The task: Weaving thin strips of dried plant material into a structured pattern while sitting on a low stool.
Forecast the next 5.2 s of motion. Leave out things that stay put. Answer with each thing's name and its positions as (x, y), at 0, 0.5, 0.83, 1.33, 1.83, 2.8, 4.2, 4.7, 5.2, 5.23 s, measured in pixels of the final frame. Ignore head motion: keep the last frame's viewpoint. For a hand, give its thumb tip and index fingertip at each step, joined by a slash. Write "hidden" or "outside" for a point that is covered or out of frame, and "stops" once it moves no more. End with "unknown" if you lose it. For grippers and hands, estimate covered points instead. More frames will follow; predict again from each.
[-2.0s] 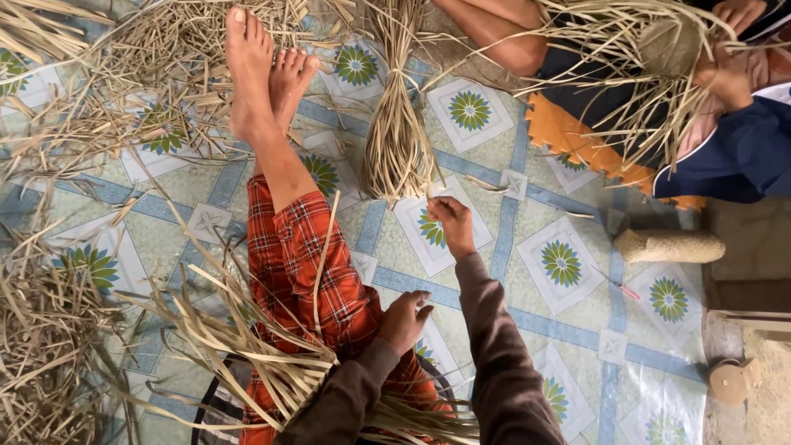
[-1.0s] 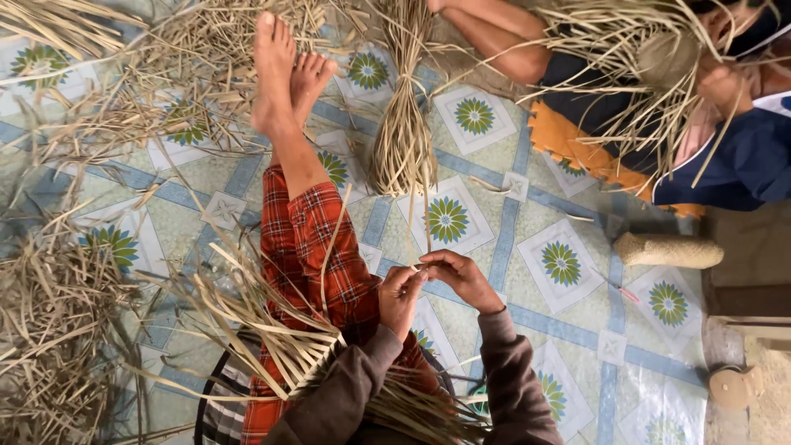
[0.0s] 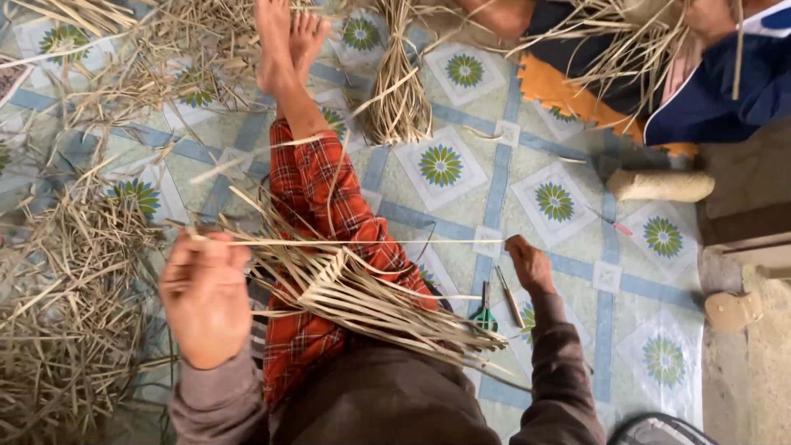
long dried plant strip: (358, 242) (313, 261) (323, 212) (389, 296) (375, 283) (351, 196) (346, 282) (341, 296) (365, 260) (390, 255)
left hand: (221, 252)/(215, 248) (1, 288)/outside (330, 281)/(335, 278) (396, 310)/(397, 317) (273, 303)/(274, 304) (304, 342)/(345, 361) (112, 305)/(132, 299) unknown
right hand: (511, 243)/(505, 249) (582, 252)/(574, 262) (493, 232)/(502, 211) (403, 299)/(393, 288) (476, 221)/(467, 222) (439, 368)/(389, 322) (506, 254)/(498, 248) (532, 264)/(525, 256) (635, 241)/(631, 236) (649, 241)/(644, 236)

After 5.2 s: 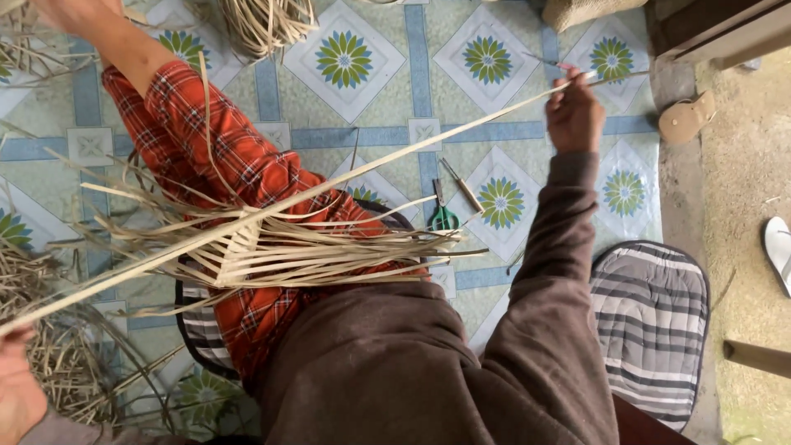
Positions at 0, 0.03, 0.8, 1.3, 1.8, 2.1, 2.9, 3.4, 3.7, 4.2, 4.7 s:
long dried plant strip: (290, 201) (297, 196) (381, 175) (378, 183) (381, 182) (385, 178) (382, 176) (400, 181) (391, 207) (337, 260) (313, 254)
green-handled scissors: (441, 213) (441, 213) (443, 204) (537, 151) (403, 218) (403, 218) (448, 199) (459, 240) stops
right hand: (577, 76)/(572, 71) (592, 70)/(586, 66) (447, 222)/(453, 207) (533, 168)/(545, 141) (406, 231)/(396, 205) (400, 230)/(395, 206) (440, 212)/(447, 195) (451, 177)/(446, 169) (382, 210)/(377, 204) (347, 266)/(339, 260) (396, 202)/(391, 204)

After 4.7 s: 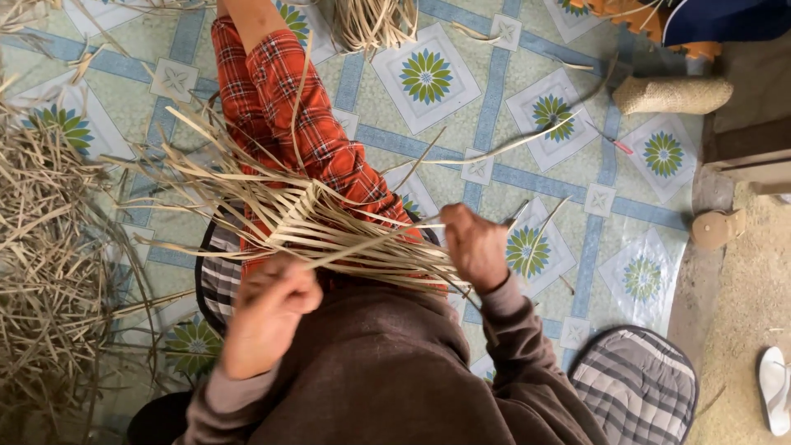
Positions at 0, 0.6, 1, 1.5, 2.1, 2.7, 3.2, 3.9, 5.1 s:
long dried plant strip: (371, 244) (224, 261) (171, 237) (222, 252) (239, 253) (269, 223) (270, 225) (318, 185) (283, 215)
left hand: (299, 277)/(306, 274) outside (77, 320)/(83, 297) (141, 299)/(146, 298) (128, 275)/(134, 275) (271, 227)/(230, 217) (264, 232)/(245, 215) (260, 243)/(247, 234) (269, 230)/(256, 227)
right hand: (452, 220)/(445, 220) (546, 128)/(535, 133) (507, 95)/(515, 57) (296, 201)/(297, 200) (290, 197)/(292, 195) (279, 210)/(279, 204) (279, 216)/(281, 212) (391, 97)/(398, 93) (299, 237)/(306, 233)

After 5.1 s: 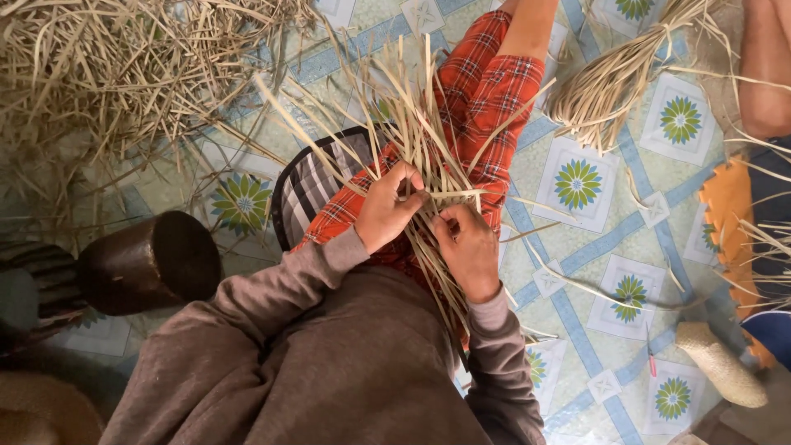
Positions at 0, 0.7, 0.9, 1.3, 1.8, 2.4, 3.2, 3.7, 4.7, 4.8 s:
left hand: (426, 193)/(421, 183) (434, 202)/(427, 191) (434, 201)/(428, 190) (434, 196)/(428, 178) (435, 193)/(433, 166) (437, 195)/(438, 168) (445, 199)/(446, 177) (442, 199)/(442, 171) (440, 187)/(437, 152) (441, 187)/(438, 152)
right hand: (437, 218)/(444, 220) (452, 187)/(448, 178) (448, 188)/(447, 189) (445, 187)/(445, 184) (447, 210)/(452, 208) (476, 228)/(483, 226) (457, 197)/(452, 194) (458, 186)/(461, 185) (462, 210)/(462, 207) (460, 206)/(464, 205)

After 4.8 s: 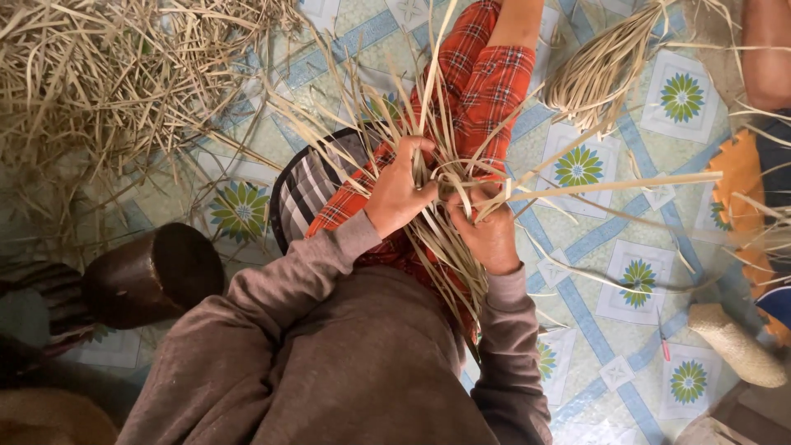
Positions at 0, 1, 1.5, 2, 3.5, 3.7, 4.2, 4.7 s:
partly woven straw piece: (447, 193) (449, 195) (455, 194) (450, 192) (419, 196) stops
left hand: (434, 183)/(429, 147) (443, 187)/(440, 161) (440, 190)/(441, 159) (443, 183)/(429, 150) (402, 198)/(400, 198) (404, 193)/(405, 194) (406, 188)/(407, 187) (409, 189)/(409, 188)
right hand: (455, 200)/(459, 199) (449, 207)/(451, 206) (505, 200)/(495, 213) (482, 279)/(460, 254) (412, 179)/(412, 173) (412, 178)/(414, 173) (412, 206)/(408, 203) (422, 198)/(416, 195)

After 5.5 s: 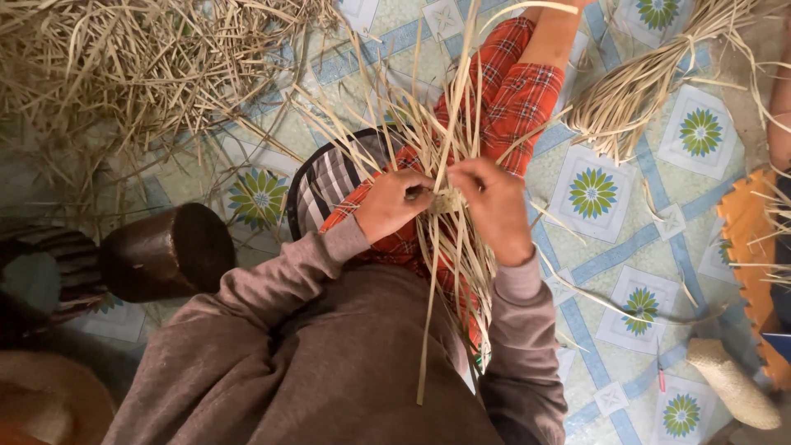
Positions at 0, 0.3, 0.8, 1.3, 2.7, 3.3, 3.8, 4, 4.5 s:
partly woven straw piece: (445, 199) (443, 200) (444, 197) (453, 194) (446, 200) (450, 200) (460, 196) (461, 194) (483, 198)
left hand: (429, 195)/(437, 190) (429, 195)/(435, 186) (428, 190)/(433, 183) (431, 191)/(432, 186) (440, 196)/(437, 189) (438, 190)/(439, 184) (445, 188)/(434, 191) (445, 188)/(430, 186) (472, 180)/(451, 150)
right hand: (456, 169)/(455, 161) (438, 182)/(443, 180) (440, 199)/(445, 197) (443, 215)/(432, 215) (444, 187)/(451, 176) (450, 193)/(456, 190) (433, 261)/(425, 261) (451, 311)/(454, 315) (512, 246)/(510, 241)

